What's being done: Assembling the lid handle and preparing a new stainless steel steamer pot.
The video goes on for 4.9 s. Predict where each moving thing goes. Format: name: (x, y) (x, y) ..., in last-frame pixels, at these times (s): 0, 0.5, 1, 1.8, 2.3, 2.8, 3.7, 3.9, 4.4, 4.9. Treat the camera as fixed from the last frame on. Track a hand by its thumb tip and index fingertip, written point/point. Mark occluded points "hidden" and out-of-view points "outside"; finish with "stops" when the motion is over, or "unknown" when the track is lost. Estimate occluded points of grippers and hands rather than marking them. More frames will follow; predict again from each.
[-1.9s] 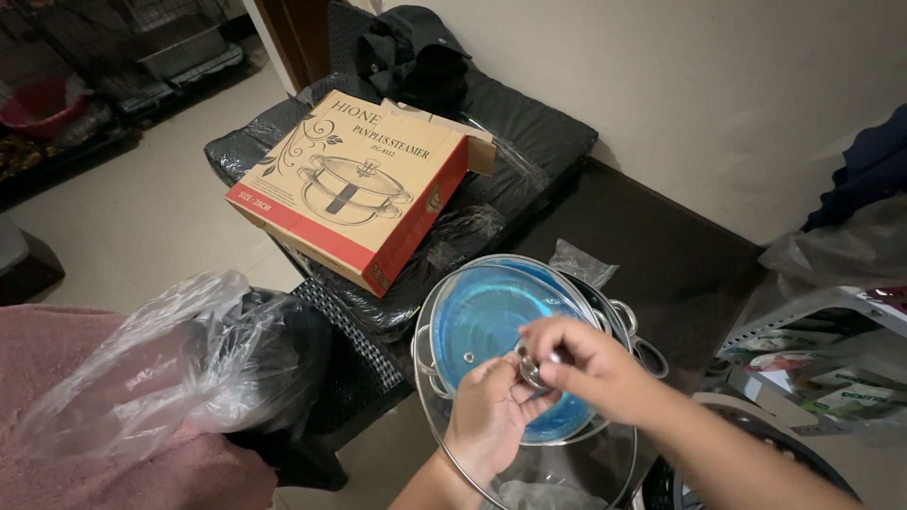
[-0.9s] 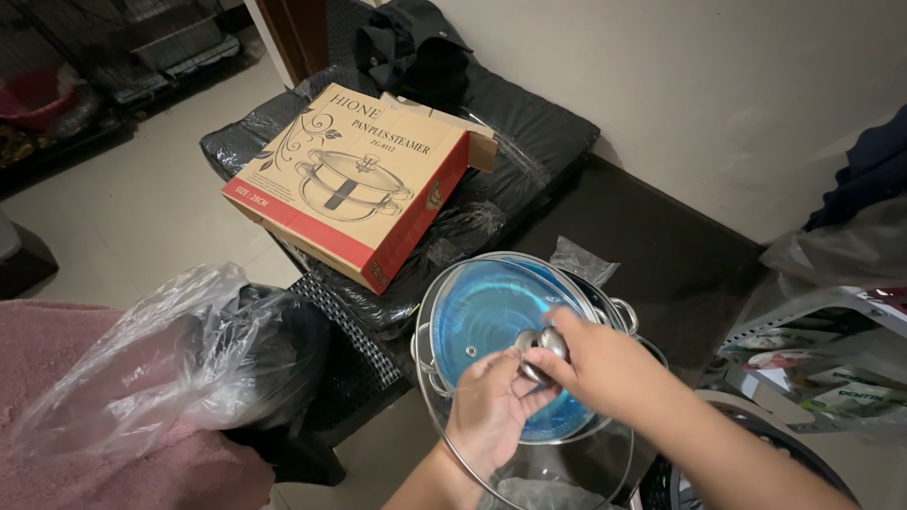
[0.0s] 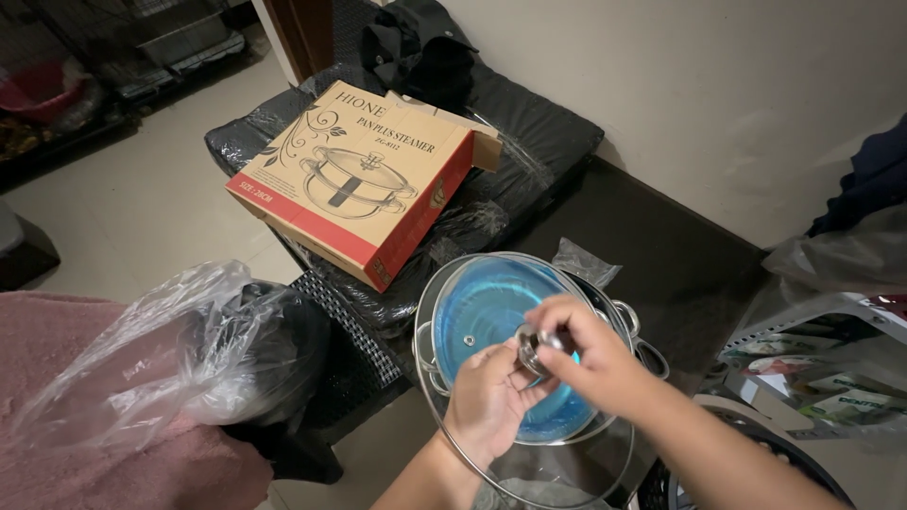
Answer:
left hand: (509, 338)/(535, 344) (518, 340)/(539, 348) (510, 338)/(529, 344) (518, 339)/(536, 345) (513, 341)/(534, 347) (523, 341)/(538, 348) (524, 349)/(529, 348) stops
right hand: (539, 361)/(543, 340) (562, 377)/(554, 365) (551, 366)/(533, 328) (546, 351)/(538, 329) (557, 371)/(533, 324) (557, 374)/(556, 367) (570, 375)/(557, 362) (545, 341)/(547, 314) (542, 330)/(548, 312) (554, 351)/(551, 316)

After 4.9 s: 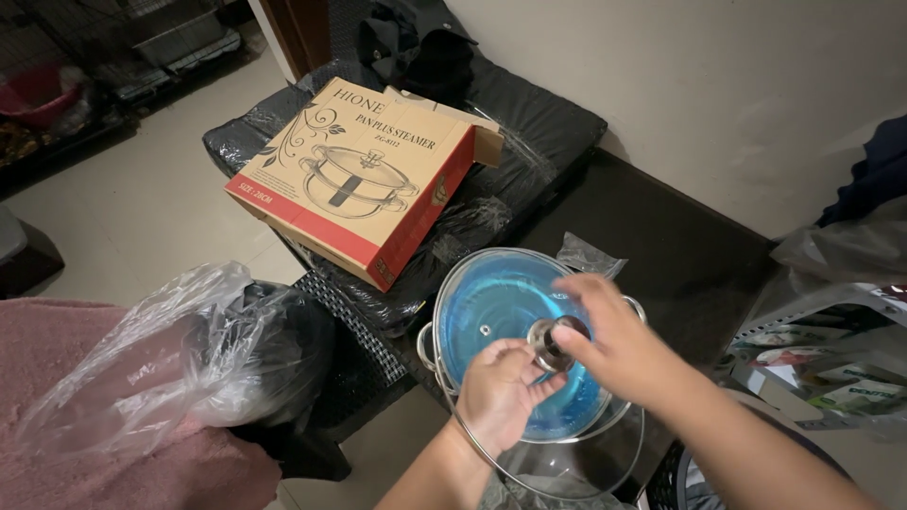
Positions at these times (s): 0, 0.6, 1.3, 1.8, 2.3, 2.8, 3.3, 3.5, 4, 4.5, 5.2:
glass pot lid with steel rim: (539, 373) (530, 371) (533, 370) (537, 373) (526, 357) (534, 339) (522, 353) (516, 356) (518, 349) (527, 346) (539, 346)
round steel lid knob: (567, 337) (554, 344) (558, 343) (568, 342) (605, 351) (600, 370) (595, 386) (594, 383) (623, 372) (634, 373) (645, 380)
steel knob base disc: (547, 344) (540, 344) (541, 343) (545, 345) (538, 336) (542, 336) (527, 341) (525, 342) (521, 326) (516, 324) (525, 348)
left hand: (526, 347)/(531, 344) (522, 347)/(530, 344) (523, 345)/(528, 343) (524, 344)/(529, 342) (515, 337)/(526, 336) (544, 332)/(542, 333) (511, 339)/(517, 337) (507, 341)/(514, 338) (498, 327)/(518, 319) (497, 322)/(512, 318) (521, 336)/(518, 336)
right hand: (556, 347)/(551, 311) (553, 376)/(542, 350) (561, 363)/(554, 348) (580, 371)/(551, 343) (581, 333)/(581, 322) (547, 362)/(558, 300) (566, 357)/(577, 350) (565, 361)/(571, 362) (617, 348)/(605, 335) (640, 353)/(619, 323) (650, 359)/(630, 328)

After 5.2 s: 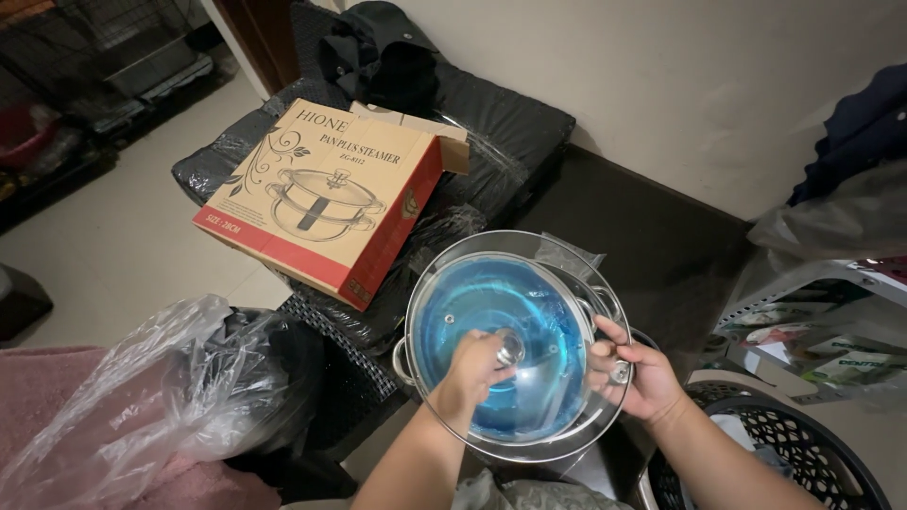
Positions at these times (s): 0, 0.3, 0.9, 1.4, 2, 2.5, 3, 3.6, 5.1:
glass pot lid with steel rim: (517, 346) (525, 340) (505, 376) (502, 375) (501, 371) (503, 372) (497, 379) (497, 374) (508, 361)
round steel lid knob: (621, 371) (628, 371) (612, 378) (611, 379) (607, 377) (608, 376) (601, 381) (600, 380) (607, 373)
steel knob base disc: (506, 348) (481, 324) (505, 344) (507, 350) (509, 354) (508, 355) (504, 362) (505, 355) (583, 317)
left hand: (500, 338)/(499, 338) (458, 316)/(466, 321) (503, 354)/(493, 319) (514, 371)/(497, 323) (513, 375)/(501, 333) (522, 386)/(492, 325) (512, 397)/(489, 335) (509, 387)/(500, 341) (581, 353)/(565, 303)
right hand: (624, 350)/(603, 321) (634, 350)/(612, 319) (619, 359)/(587, 331) (617, 359)/(586, 331) (617, 359)/(585, 329) (617, 357)/(586, 328) (610, 366)/(577, 339) (607, 360)/(574, 333) (611, 352)/(581, 329)

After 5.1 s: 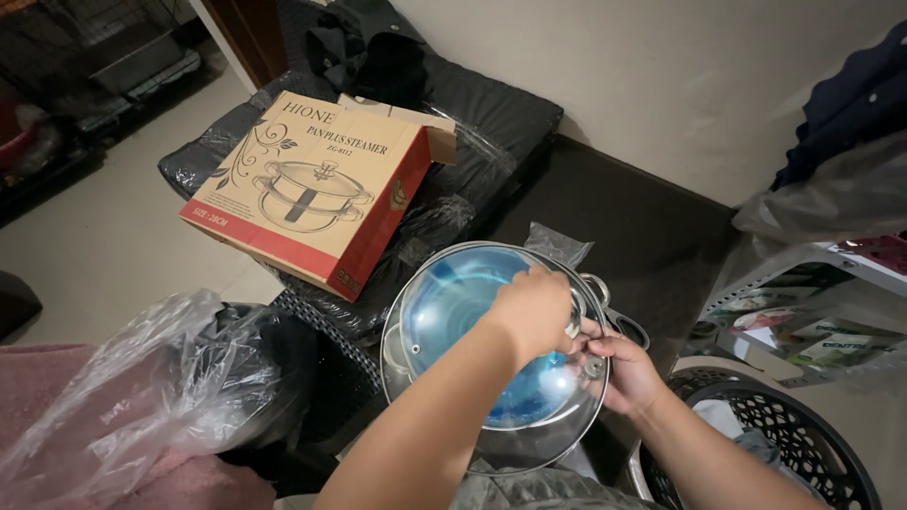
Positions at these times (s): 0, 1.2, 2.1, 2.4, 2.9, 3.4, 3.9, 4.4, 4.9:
glass pot lid with steel rim: (496, 357) (494, 382) (578, 298) (522, 309) (571, 305) (549, 319) (531, 344) (514, 396) (521, 410)
round steel lid knob: (594, 367) (596, 377) hidden hidden (674, 330) (669, 338) (647, 354) (622, 377) (628, 380)
steel knob base disc: (568, 312) (539, 289) (493, 280) (480, 277) (462, 312) (549, 334) (519, 342) (499, 382) (513, 396)
left hand: (567, 348)/(550, 298) (555, 312)/(543, 260) (549, 226)/(530, 195) (446, 267)/(468, 250) (443, 289)/(474, 273) (536, 370)/(542, 365) (540, 376)/(527, 349) (494, 374)/(482, 278) (514, 401)/(473, 283)
right hand: (597, 346)/(568, 324) (596, 360)/(565, 335) (642, 274)/(615, 253) (546, 333)/(550, 310) (679, 300)/(657, 280) (681, 309)/(657, 288) (656, 319)/(632, 303) (621, 342)/(596, 332) (617, 348)/(597, 352)

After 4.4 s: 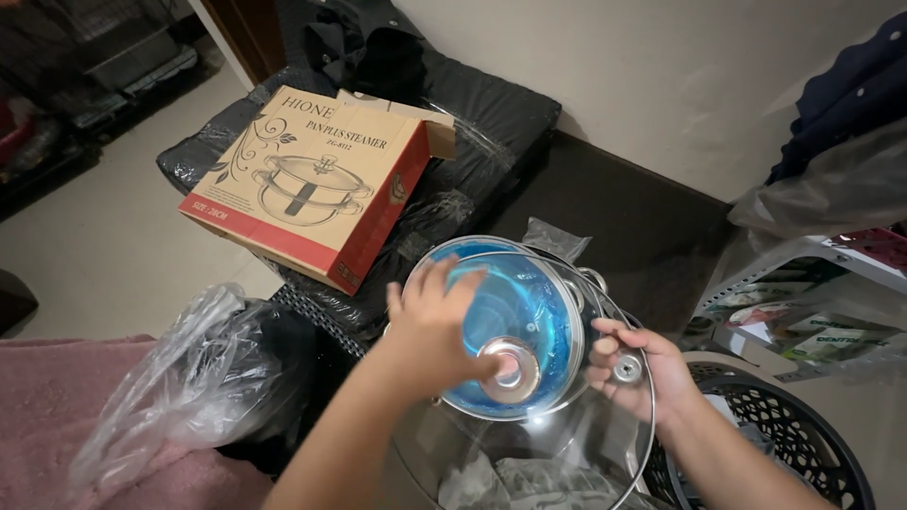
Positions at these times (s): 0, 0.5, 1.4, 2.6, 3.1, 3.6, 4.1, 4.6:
glass pot lid with steel rim: (522, 385) (527, 400) (522, 402) stops
round steel lid knob: (626, 368) (632, 371) hidden (526, 388) (520, 393) (516, 392) (517, 394) (594, 349)
steel knob base disc: (507, 370) (521, 384) stops
left hand: (503, 362)/(491, 269) (523, 388)/(481, 275) (519, 388)/(491, 270) (495, 344)/(497, 271) (495, 351)/(495, 275) (490, 349)/(491, 278) (494, 354)/(491, 278) (501, 367)/(487, 275)
right hand: (625, 334)/(600, 324) (621, 341)/(601, 345) (641, 351)/(643, 368) (531, 427)/(510, 369) (523, 432)/(499, 380) (539, 446)/(513, 367) (527, 432)/(508, 372) (593, 324)/(586, 324)

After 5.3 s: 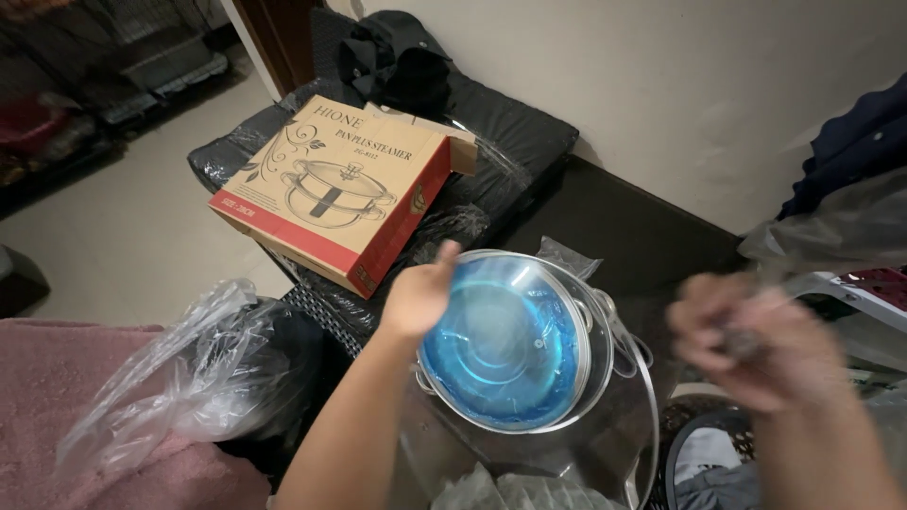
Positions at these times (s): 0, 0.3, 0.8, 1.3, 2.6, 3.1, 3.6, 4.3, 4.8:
glass pot lid with steel rim: (527, 390) (443, 387) (501, 411) (505, 407) (511, 405) (513, 405) (518, 409) stops
round steel lid knob: (740, 343) (620, 340) (552, 385) (559, 390) (563, 389) (563, 388) (564, 388) (557, 383) hidden
steel knob base disc: (525, 400) (522, 403) (516, 408) (522, 414) (522, 411) (524, 411) (540, 426) (524, 413) (521, 413)
left hand: (459, 250)/(451, 283) (373, 223)/(390, 262) (432, 264)/(445, 293) (439, 269)/(459, 281) (436, 269)/(459, 280) (436, 271)/(460, 282) (434, 278)/(456, 289) stops
right hand: (753, 313)/(722, 317) (622, 334)/(612, 331) (522, 411)/(530, 408) (525, 419)/(549, 387) (524, 412)/(555, 386) (527, 410)/(555, 385) (522, 404)/(547, 382) (518, 395)/(541, 375) (546, 381)/(559, 361)

